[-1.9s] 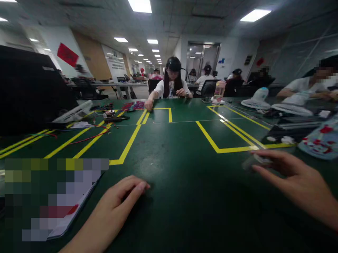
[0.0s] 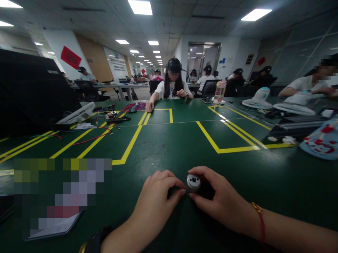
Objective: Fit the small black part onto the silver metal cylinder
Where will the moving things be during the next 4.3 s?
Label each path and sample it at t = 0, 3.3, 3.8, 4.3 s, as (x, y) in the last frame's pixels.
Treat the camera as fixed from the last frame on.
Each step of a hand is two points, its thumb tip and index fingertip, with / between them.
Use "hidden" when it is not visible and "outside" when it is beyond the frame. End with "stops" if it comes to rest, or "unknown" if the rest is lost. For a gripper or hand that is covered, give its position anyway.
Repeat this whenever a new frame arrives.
left hand: (183, 190)/(187, 191) (150, 189)/(153, 198) (151, 189)/(154, 198) (191, 180)/(198, 179)

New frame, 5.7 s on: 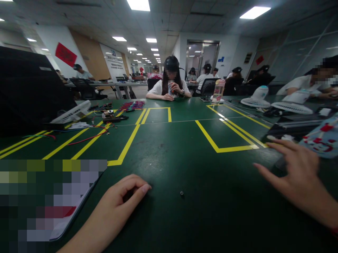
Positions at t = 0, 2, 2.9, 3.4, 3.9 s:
silver metal cylinder: (283, 163) (283, 163) (184, 181) (186, 180) (190, 180)
small black part: (182, 194) (292, 152) (185, 175) (186, 173) (184, 190)
left hand: (150, 184)/(151, 194) (151, 192)/(152, 201) (151, 193)/(154, 200) (185, 174)/(188, 176) (183, 189)/(185, 190)
right hand: (257, 166)/(262, 146) (296, 155)/(298, 151) (187, 192)/(182, 175) (187, 193)/(185, 169) (193, 192)/(186, 169)

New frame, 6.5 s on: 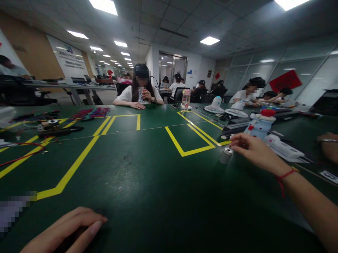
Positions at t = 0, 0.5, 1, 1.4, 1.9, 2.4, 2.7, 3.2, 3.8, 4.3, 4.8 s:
silver metal cylinder: (226, 155) (226, 155) (161, 190) (148, 192) (148, 194) (162, 185) (208, 162) (237, 157) stops
small black part: (229, 147) (208, 157) (180, 171) (148, 186) (145, 188) (146, 198) (147, 204) (147, 204) hidden hidden hidden
right hand: (234, 147)/(231, 140) (231, 155)/(228, 147) (166, 197)/(162, 179) (151, 206)/(147, 182) (149, 211)/(146, 179) (163, 195)/(161, 172) (207, 164)/(209, 151) (233, 156)/(240, 148) (154, 200)/(151, 201) (241, 147)/(241, 148) (241, 148)/(240, 149)

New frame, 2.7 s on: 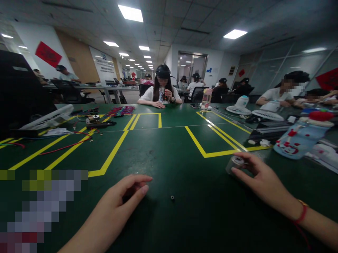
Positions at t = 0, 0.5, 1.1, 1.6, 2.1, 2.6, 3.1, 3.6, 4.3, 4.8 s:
silver metal cylinder: (234, 166) (271, 165) (270, 165) (270, 165) (270, 165) (259, 162) (176, 191) (177, 190) (184, 188) (260, 163)
small black part: (172, 197) (172, 197) hidden hidden hidden hidden (176, 186) (175, 191) (172, 198) (172, 198)
left hand: (149, 185)/(153, 181) (135, 196)/(139, 193) (136, 198)/(141, 196) (137, 200)/(142, 198) (135, 200)/(141, 198) (136, 199)/(142, 199) (137, 200)/(142, 201) (177, 184)/(183, 186) (168, 197)/(173, 189) (140, 199)/(143, 198)
right hand: (235, 168)/(235, 154) (265, 163)/(275, 155) (180, 195)/(177, 195) (279, 154)/(278, 156) (279, 156)/(276, 156) (259, 166)/(260, 156) (178, 202)/(171, 184) (178, 208)/(175, 180) (186, 198)/(181, 176) (258, 164)/(260, 153)

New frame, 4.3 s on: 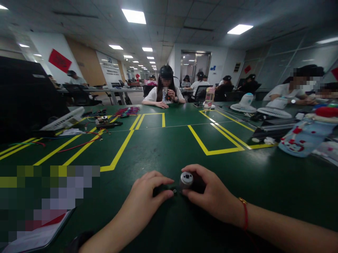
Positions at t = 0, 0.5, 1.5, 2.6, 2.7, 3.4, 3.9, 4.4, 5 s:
silver metal cylinder: (186, 182) (263, 161) (261, 160) (262, 159) (253, 158) (173, 184) (179, 184) (181, 183) (271, 160)
small black part: (175, 191) (175, 191) hidden hidden hidden (174, 179) (169, 179) (171, 193) (171, 193)
left hand: (171, 190)/(176, 184) (146, 191)/(148, 191) (145, 194)/(151, 197) (146, 196)/(151, 199) (146, 195)/(152, 199) (164, 184)/(168, 176) (167, 179)/(171, 179) (170, 196)/(173, 187) (143, 190)/(148, 190)
right hand: (187, 192)/(183, 171) (260, 161)/(262, 151) (265, 147)/(265, 147) (256, 161)/(264, 151) (247, 163)/(254, 150) (176, 201)/(173, 170) (181, 198)/(175, 175) (182, 195)/(178, 174) (266, 163)/(273, 150)

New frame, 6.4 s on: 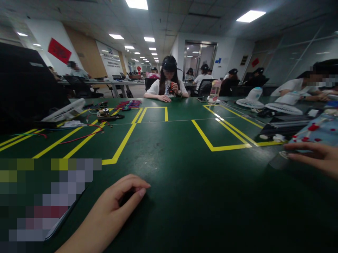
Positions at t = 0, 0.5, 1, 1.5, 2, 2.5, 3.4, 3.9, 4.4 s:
silver metal cylinder: (280, 160) (280, 160) (202, 179) (180, 182) (185, 183) (240, 154) (277, 160) stops
small black part: hidden hidden hidden (181, 177) (176, 188) (177, 190) hidden hidden hidden
left hand: (146, 188)/(151, 190) (145, 190)/(151, 191) (147, 190)/(152, 192) (174, 181)/(181, 178) (174, 186)/(174, 186) (149, 181)/(153, 183) (147, 186)/(151, 190) stops

